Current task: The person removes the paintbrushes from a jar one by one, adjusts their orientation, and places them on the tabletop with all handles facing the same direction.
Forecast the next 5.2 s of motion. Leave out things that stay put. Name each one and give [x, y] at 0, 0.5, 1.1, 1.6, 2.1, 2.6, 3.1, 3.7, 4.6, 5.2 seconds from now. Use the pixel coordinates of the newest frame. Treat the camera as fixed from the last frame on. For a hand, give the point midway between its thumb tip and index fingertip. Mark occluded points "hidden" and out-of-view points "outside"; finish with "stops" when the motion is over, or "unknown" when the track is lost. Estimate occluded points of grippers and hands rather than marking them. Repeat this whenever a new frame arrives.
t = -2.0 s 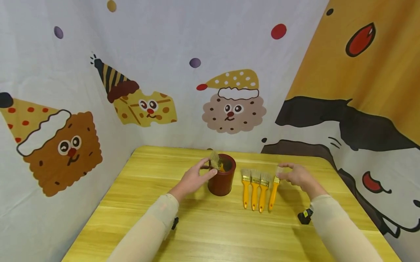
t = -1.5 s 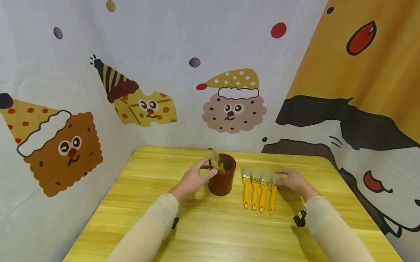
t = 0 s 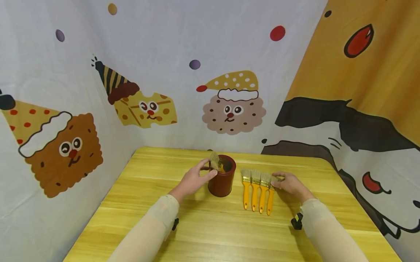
yellow-handled paintbrush: [218, 164] [218, 164] [218, 164] [218, 164] [217, 164] [218, 162] [219, 160] [226, 155] [249, 138] [258, 137]
right hand: [274, 179] [278, 175] [260, 162] [231, 158] [218, 157] [217, 158] [217, 157] [227, 142] [261, 124] [273, 124]

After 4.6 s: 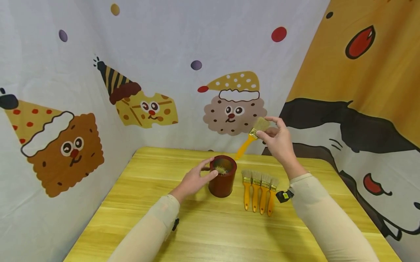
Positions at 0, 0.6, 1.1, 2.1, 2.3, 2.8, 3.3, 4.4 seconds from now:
yellow-handled paintbrush: [250, 139] [259, 137] [267, 139] [293, 154] [297, 156] [297, 165] [291, 181] [287, 193]
right hand: [262, 125] [274, 124] [283, 126] [310, 140] [314, 143] [311, 152] [299, 165] [294, 177]

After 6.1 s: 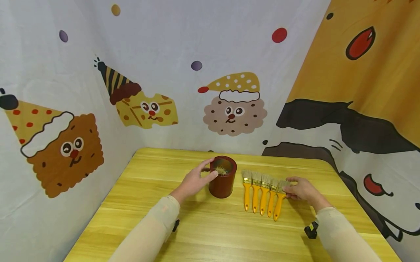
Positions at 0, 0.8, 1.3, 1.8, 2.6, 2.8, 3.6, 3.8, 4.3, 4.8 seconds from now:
yellow-handled paintbrush: [222, 171] [222, 171] [222, 171] [222, 171] [222, 171] [222, 171] [223, 168] [223, 165] [223, 163] [225, 159]
right hand: [287, 184] [288, 182] [270, 162] [237, 165] [220, 172] [219, 173] [221, 163] [222, 156] [221, 155] [226, 144]

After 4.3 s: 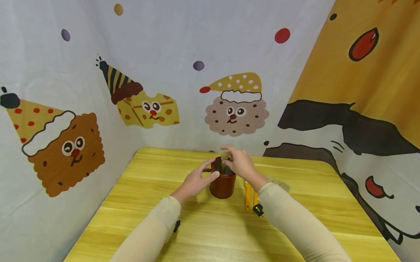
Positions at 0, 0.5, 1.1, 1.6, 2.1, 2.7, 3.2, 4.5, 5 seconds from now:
yellow-handled paintbrush: [224, 164] [226, 159] [228, 154] [242, 144] [273, 147] [299, 171] [293, 198] [289, 203] [289, 205]
right hand: [222, 155] [227, 144] [231, 137] [248, 127] [282, 131] [309, 154] [300, 181] [294, 190] [295, 190]

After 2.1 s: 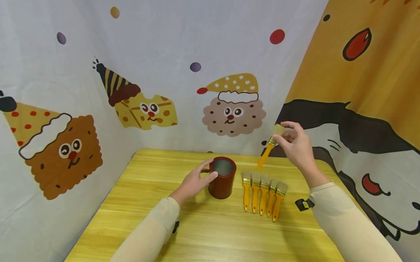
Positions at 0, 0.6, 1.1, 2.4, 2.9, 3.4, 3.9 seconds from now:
yellow-handled paintbrush: [270, 146] [296, 170] [291, 197] [287, 203] stops
right hand: [279, 130] [306, 153] [297, 180] [292, 189] stops

